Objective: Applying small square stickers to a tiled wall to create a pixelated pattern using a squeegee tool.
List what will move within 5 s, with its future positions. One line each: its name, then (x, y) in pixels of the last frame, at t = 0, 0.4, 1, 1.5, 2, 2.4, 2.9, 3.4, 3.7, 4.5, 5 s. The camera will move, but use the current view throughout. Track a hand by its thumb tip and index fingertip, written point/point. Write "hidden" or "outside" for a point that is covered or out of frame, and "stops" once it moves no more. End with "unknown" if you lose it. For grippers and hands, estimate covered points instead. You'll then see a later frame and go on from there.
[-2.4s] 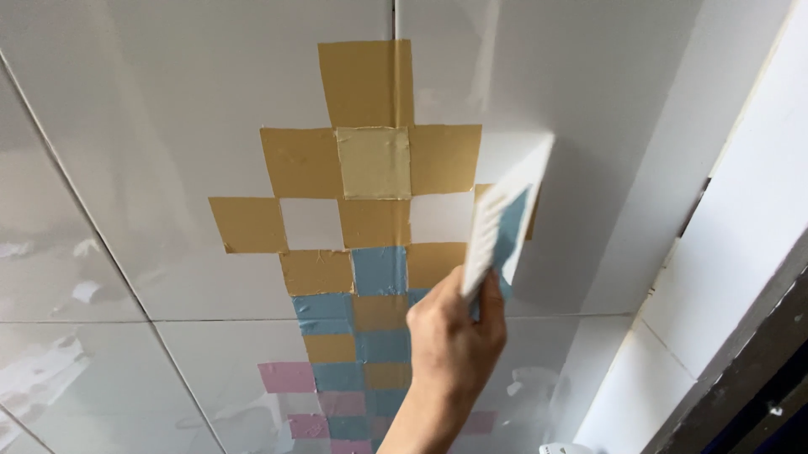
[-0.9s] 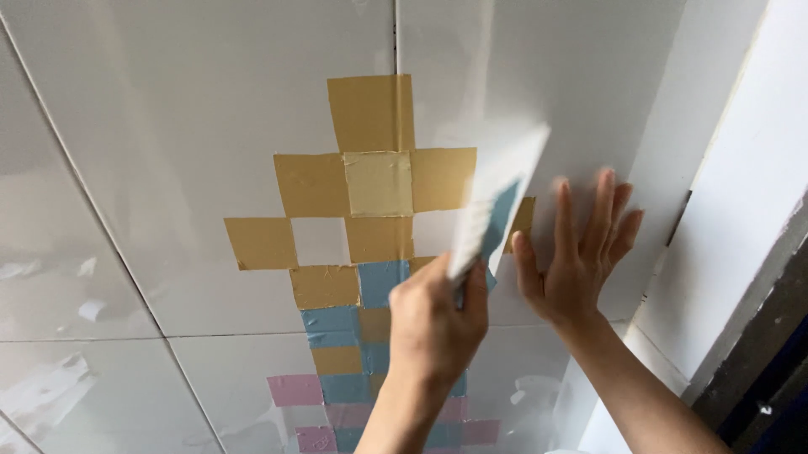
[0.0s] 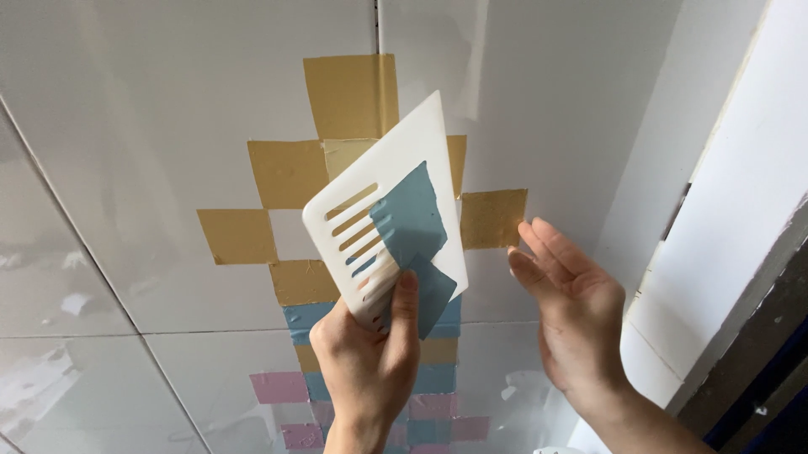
white plastic squeegee with blue stickers on it: (391, 214) (414, 218) (413, 211) (417, 201) (384, 237) (403, 236) (432, 251) (438, 253) (439, 251) (433, 246) (429, 247)
left hand: (407, 281)/(398, 320) (425, 279)/(412, 326) (427, 276)/(407, 330) (423, 269)/(399, 319) (389, 292)/(373, 331) (411, 294)/(395, 335) (430, 302)/(407, 348) (433, 302)/(415, 342) (430, 301)/(409, 344) (429, 300)/(402, 348) (425, 298)/(397, 346)
right hand: (516, 260)/(539, 224) (535, 241)/(539, 216) (532, 231)/(527, 214) (520, 231)/(514, 240) (512, 213)/(523, 218) (510, 225)/(533, 221) (512, 229)/(540, 225) (497, 245)/(546, 253) (493, 250)/(543, 253) (495, 241)/(533, 244) (490, 242)/(536, 221)

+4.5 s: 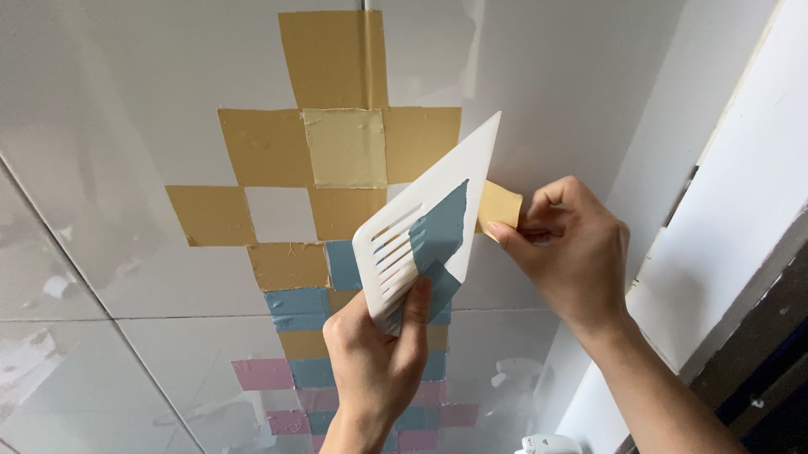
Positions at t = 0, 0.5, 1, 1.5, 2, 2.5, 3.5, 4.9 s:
white plastic squeegee with blue stickers on it: (427, 227) (423, 228) (413, 216) (486, 199) (515, 210) (491, 200) (469, 194) (460, 243)
left hand: (421, 285)/(392, 335) (417, 283)/(387, 333) (418, 278)/(389, 329) (457, 249)/(441, 282) (478, 259)/(466, 293) (461, 257)/(451, 267) (443, 253)/(410, 246) (455, 273)/(466, 236)
right hand: (493, 223)/(535, 227) (488, 223)/(539, 202) (497, 208)/(539, 238) (533, 188)/(568, 180) (565, 179)/(593, 134) (557, 194)/(571, 150) (569, 176)/(609, 121) (499, 319)/(483, 263)

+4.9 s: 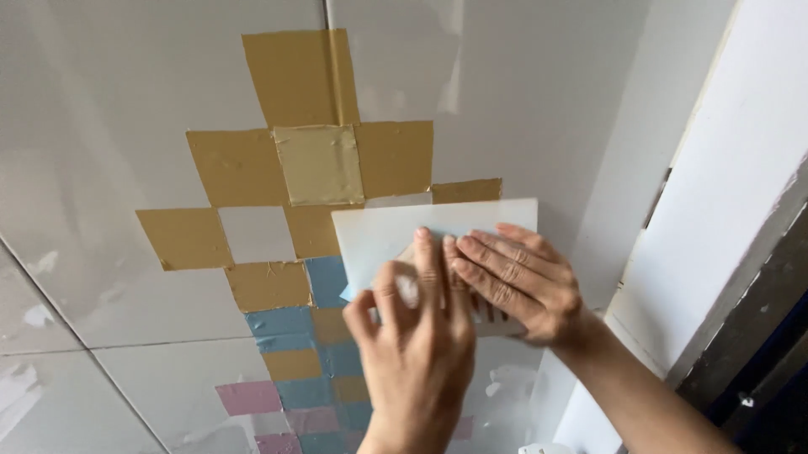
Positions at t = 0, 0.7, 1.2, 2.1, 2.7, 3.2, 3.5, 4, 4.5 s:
white plastic squeegee with blue stickers on it: (436, 252) (441, 256) (404, 364) (273, 302) (287, 362) (312, 391) (316, 377) (317, 265) (325, 220)
left hand: (431, 282)/(441, 245) (441, 280)/(450, 236) (397, 382)/(402, 331) (257, 334)/(278, 284) (284, 381)/(290, 340) (305, 409)/(311, 366) (315, 387)/(314, 351) (324, 290)/(343, 246) (327, 229)/(344, 189)
right hand: (478, 326)/(460, 271) (481, 279)/(466, 261) (467, 371)/(449, 283) (416, 308)/(433, 259) (412, 312)/(429, 253) (426, 315)/(437, 246) (429, 310)/(428, 235) (394, 399)/(372, 295) (366, 262)/(377, 244)

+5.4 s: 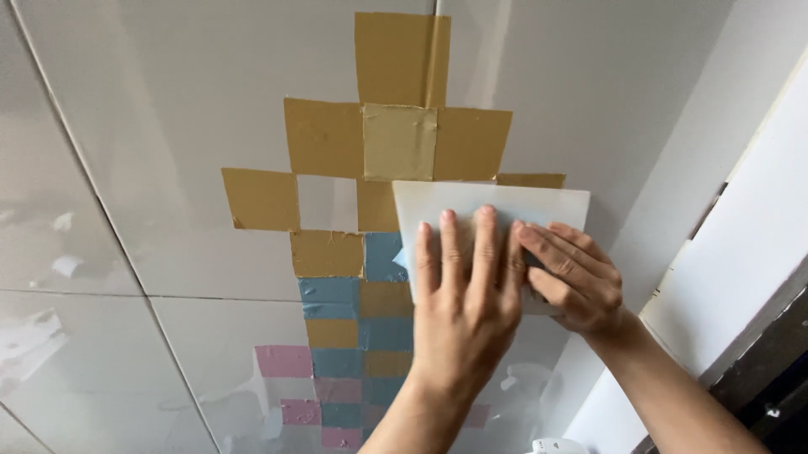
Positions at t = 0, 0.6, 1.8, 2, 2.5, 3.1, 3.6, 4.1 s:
white plastic squeegee with blue stickers on it: (490, 246) (514, 264) (424, 236) (422, 242) (440, 244) (445, 240) (450, 242) (444, 246)
mustard yellow square sticker: (530, 183) (530, 183) (530, 183) (530, 183) (530, 183) (538, 199) (534, 206) (524, 203)
left hand: (501, 261)/(516, 227) (528, 284)/(543, 247) (424, 289)/(372, 254) (428, 293)/(374, 264) (446, 294)/(396, 266) (448, 291)/(402, 267) (447, 297)/(405, 269) (433, 299)/(404, 274)
right hand: (524, 279)/(535, 279) (553, 295)/(551, 286) (570, 251)/(553, 226) (603, 225)/(592, 216) (594, 213)/(591, 204) (558, 202)/(575, 191) (558, 209)/(565, 191) (523, 217)/(571, 253)

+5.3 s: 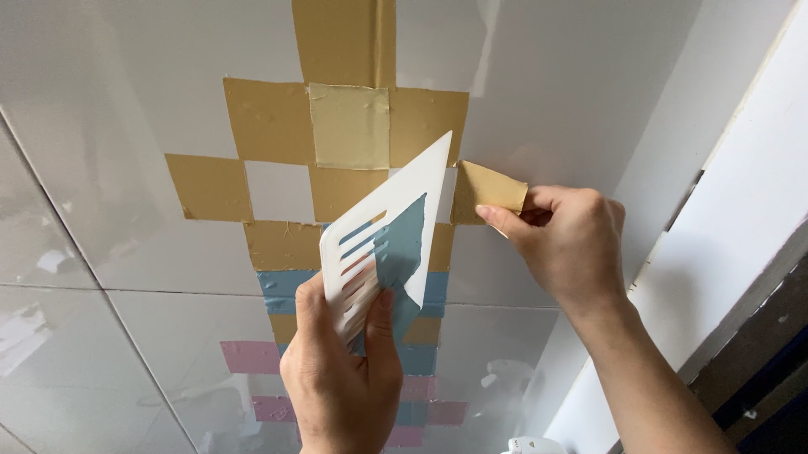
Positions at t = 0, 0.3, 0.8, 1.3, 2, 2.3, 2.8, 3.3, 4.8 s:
white plastic squeegee with blue stickers on it: (385, 242) (380, 244) (387, 240) (410, 229) (494, 185) (479, 171) (536, 188) (498, 168) (483, 186)
mustard yellow square sticker: (487, 195) (487, 194) (487, 193) (496, 193) (508, 190) stops
left hand: (375, 298)/(346, 275) (371, 298)/(340, 275) (376, 295)/(350, 269) (396, 285)/(373, 257) (467, 236)/(457, 221) (453, 233)/(438, 195) (468, 226)/(463, 196) (451, 213)/(439, 184) (448, 237)/(438, 204)
right hand: (483, 207)/(532, 239) (479, 208)/(530, 230) (475, 211)/(541, 233) (499, 203)/(561, 190) (602, 165)/(635, 117) (634, 157)/(666, 108) (629, 150)/(677, 99) (592, 152)/(627, 97) unknown

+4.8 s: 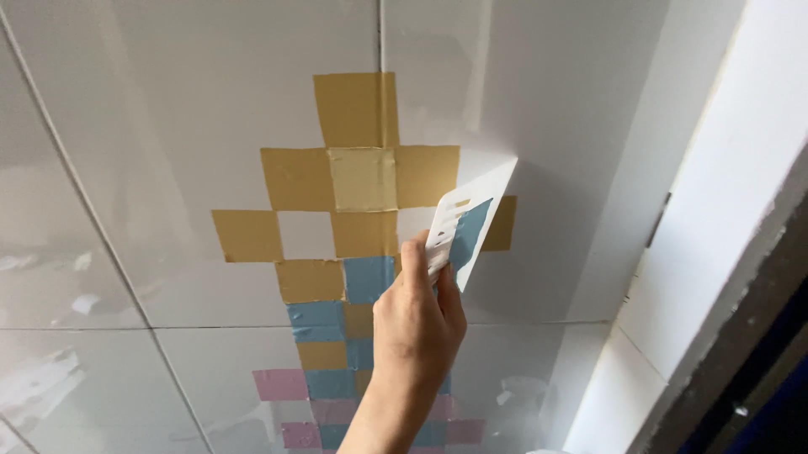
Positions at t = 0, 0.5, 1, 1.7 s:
white plastic squeegee with blue stickers on it: (467, 227) (459, 219) (453, 225) (508, 257)
left hand: (440, 272)/(430, 244) (444, 273)/(430, 240) (442, 278)/(424, 249) (460, 297)/(456, 258)

